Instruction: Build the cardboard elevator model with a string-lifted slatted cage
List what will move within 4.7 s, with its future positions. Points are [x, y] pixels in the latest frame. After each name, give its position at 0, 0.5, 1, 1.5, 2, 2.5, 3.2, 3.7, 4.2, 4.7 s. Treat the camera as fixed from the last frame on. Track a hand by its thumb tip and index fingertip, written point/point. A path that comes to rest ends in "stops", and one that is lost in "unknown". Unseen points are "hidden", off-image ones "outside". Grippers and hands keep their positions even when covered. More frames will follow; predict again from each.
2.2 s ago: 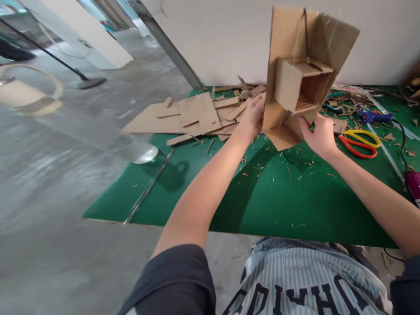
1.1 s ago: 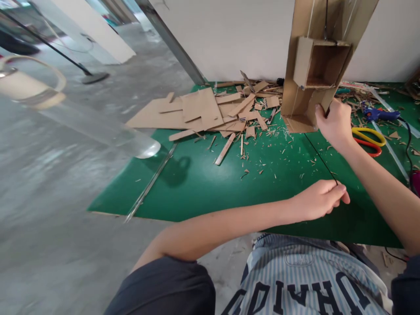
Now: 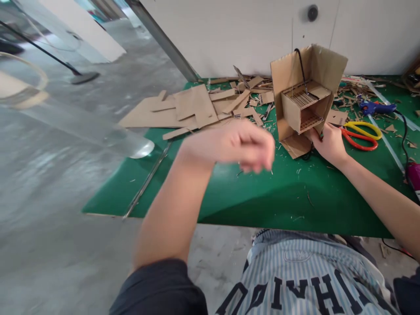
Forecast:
cardboard elevator model: [306, 100] [303, 102] [300, 98] [296, 95] [296, 95] [292, 94] [289, 94] stops
right hand: [313, 130]/[318, 137] [312, 131]/[314, 136] [309, 130]/[311, 134] [307, 133]/[311, 135] [307, 132]/[310, 135] [308, 135]/[305, 132] [305, 144]/[305, 138] [309, 147]/[303, 140] stops

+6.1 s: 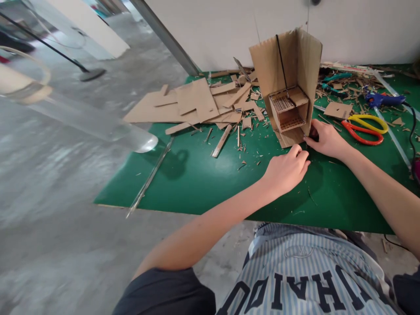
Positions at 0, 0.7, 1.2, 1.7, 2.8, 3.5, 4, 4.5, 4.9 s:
left hand: [307, 161]/[304, 157] [298, 137]/[300, 135] [291, 138]/[296, 129] [293, 135]/[303, 128] [298, 137]/[304, 131] [300, 141]/[301, 139] [296, 135]/[292, 133] [299, 131]/[295, 131] [300, 130]/[299, 128]

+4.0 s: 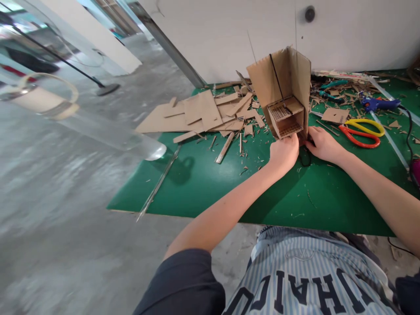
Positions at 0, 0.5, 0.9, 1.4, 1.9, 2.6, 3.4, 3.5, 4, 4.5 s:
left hand: [295, 140]/[291, 138] [297, 137]/[294, 136] [298, 135]/[297, 133] [298, 135]/[297, 133] [298, 136]/[297, 137] [300, 143]/[296, 141] [268, 141]/[272, 143] [274, 152]/[274, 155] [296, 142]/[299, 136] [297, 137]/[301, 134]

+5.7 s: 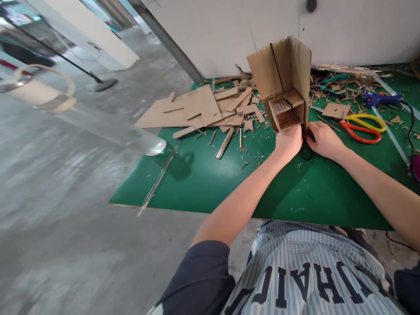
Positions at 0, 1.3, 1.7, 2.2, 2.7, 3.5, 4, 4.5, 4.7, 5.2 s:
cardboard elevator model: [283, 87] [273, 87] [268, 86] [275, 80] [269, 82] stops
black string: [306, 153] [306, 152] [306, 153] [306, 149] [303, 140] [296, 154] stops
left hand: [297, 133]/[299, 131] [297, 128]/[299, 127] [298, 128]/[300, 126] [296, 138]/[297, 131] [289, 132]/[292, 129] [287, 130]/[290, 130] [290, 128]/[292, 128] [290, 124]/[292, 125] stops
right hand: [306, 136]/[305, 135] [305, 133]/[303, 135] [304, 131]/[303, 134] [305, 129]/[304, 134] [300, 138]/[304, 134] [291, 148]/[297, 151] [301, 129]/[301, 132] [302, 135]/[302, 136] [302, 134]/[300, 133] [301, 131]/[297, 133]

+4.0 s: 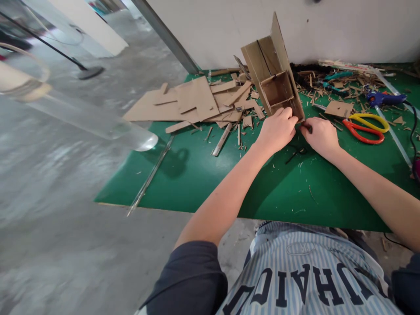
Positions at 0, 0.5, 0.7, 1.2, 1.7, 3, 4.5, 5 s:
cardboard elevator model: [272, 75] [275, 78] [275, 76] [274, 78] [275, 80] [278, 78] stops

